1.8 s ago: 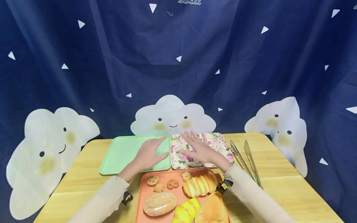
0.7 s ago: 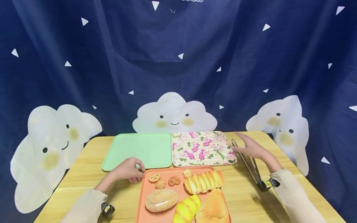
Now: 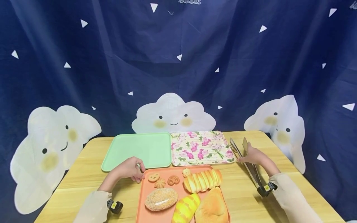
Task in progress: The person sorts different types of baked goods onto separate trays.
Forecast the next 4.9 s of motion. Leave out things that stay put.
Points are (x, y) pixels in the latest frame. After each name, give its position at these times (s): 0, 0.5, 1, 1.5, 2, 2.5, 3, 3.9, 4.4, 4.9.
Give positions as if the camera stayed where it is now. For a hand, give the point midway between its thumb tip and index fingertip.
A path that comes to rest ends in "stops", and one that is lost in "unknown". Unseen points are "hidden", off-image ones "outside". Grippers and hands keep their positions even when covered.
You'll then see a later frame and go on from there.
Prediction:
metal tongs: (248, 161) (246, 150) (223, 128) (215, 146) (217, 155) (218, 161) (220, 173) (218, 162) (221, 138) (231, 134)
long ridged bread roll: (203, 181) (203, 181) (203, 181) (203, 181) (203, 181) (203, 181) (203, 181) (202, 177) (200, 140) (214, 130)
right hand: (242, 150) (244, 150) (223, 133) (218, 154) (218, 163) (217, 168) (220, 170) (217, 163) (222, 137) (232, 131)

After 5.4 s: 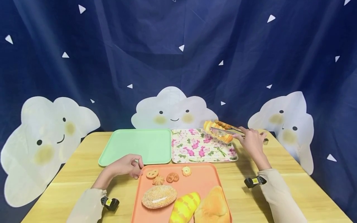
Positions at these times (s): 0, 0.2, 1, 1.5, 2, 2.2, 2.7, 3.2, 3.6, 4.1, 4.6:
metal tongs: (235, 132) (235, 134) (233, 134) (232, 134) (232, 133) (232, 134) (231, 132) (215, 131) (191, 149) (181, 171) (182, 175)
long ridged bread roll: (218, 132) (217, 134) (215, 135) (214, 134) (213, 133) (213, 133) (209, 133) stops
right hand: (236, 132) (235, 133) (233, 134) (233, 134) (233, 134) (232, 134) (232, 133) (217, 132) (197, 149) (187, 168) (187, 172)

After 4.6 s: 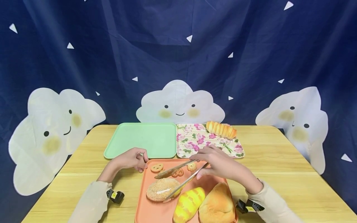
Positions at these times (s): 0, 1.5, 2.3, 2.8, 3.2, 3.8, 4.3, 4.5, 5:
metal tongs: (187, 172) (215, 124) (215, 124) (216, 126) (215, 127) (214, 128) (214, 127) (213, 128) (209, 132)
oval sesame bun: (163, 190) (181, 119) (191, 124) (193, 128) (192, 129) stops
right hand: (193, 168) (218, 127) (217, 126) (217, 128) (217, 128) (215, 129) (216, 128) (217, 129) (213, 133)

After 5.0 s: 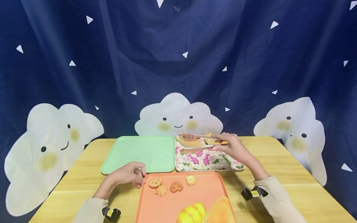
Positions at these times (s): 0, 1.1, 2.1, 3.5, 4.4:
metal tongs: (208, 142) (202, 190) (200, 185) (217, 138) (213, 146)
yellow striped croissant: (191, 214) (191, 214) (183, 211) (190, 141) (189, 152)
right hand: (211, 143) (208, 187) (203, 184) (223, 138) (216, 146)

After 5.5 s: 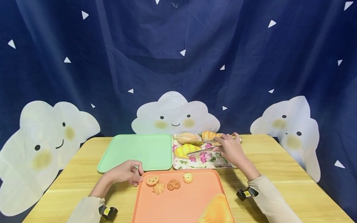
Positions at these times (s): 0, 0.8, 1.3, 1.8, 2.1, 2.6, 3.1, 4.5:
metal tongs: (211, 145) (214, 142) (220, 153) (230, 177) (228, 181) (220, 172) (218, 173) (237, 142)
triangular golden bread: (216, 211) (216, 211) (216, 211) (216, 211) (216, 211) (198, 201) (198, 201) (209, 157)
right hand: (212, 145) (215, 142) (226, 152) (235, 173) (232, 176) (224, 170) (222, 171) (238, 140)

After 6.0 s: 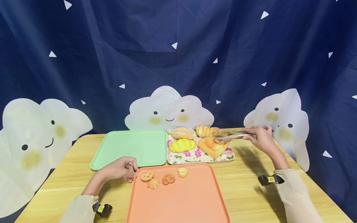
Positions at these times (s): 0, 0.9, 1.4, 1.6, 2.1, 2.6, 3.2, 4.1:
metal tongs: (239, 134) (240, 135) (233, 130) (228, 128) (200, 127) (173, 141) (169, 154) (168, 166)
right hand: (243, 134) (242, 135) (238, 131) (232, 130) (205, 132) (180, 141) (173, 153) (171, 165)

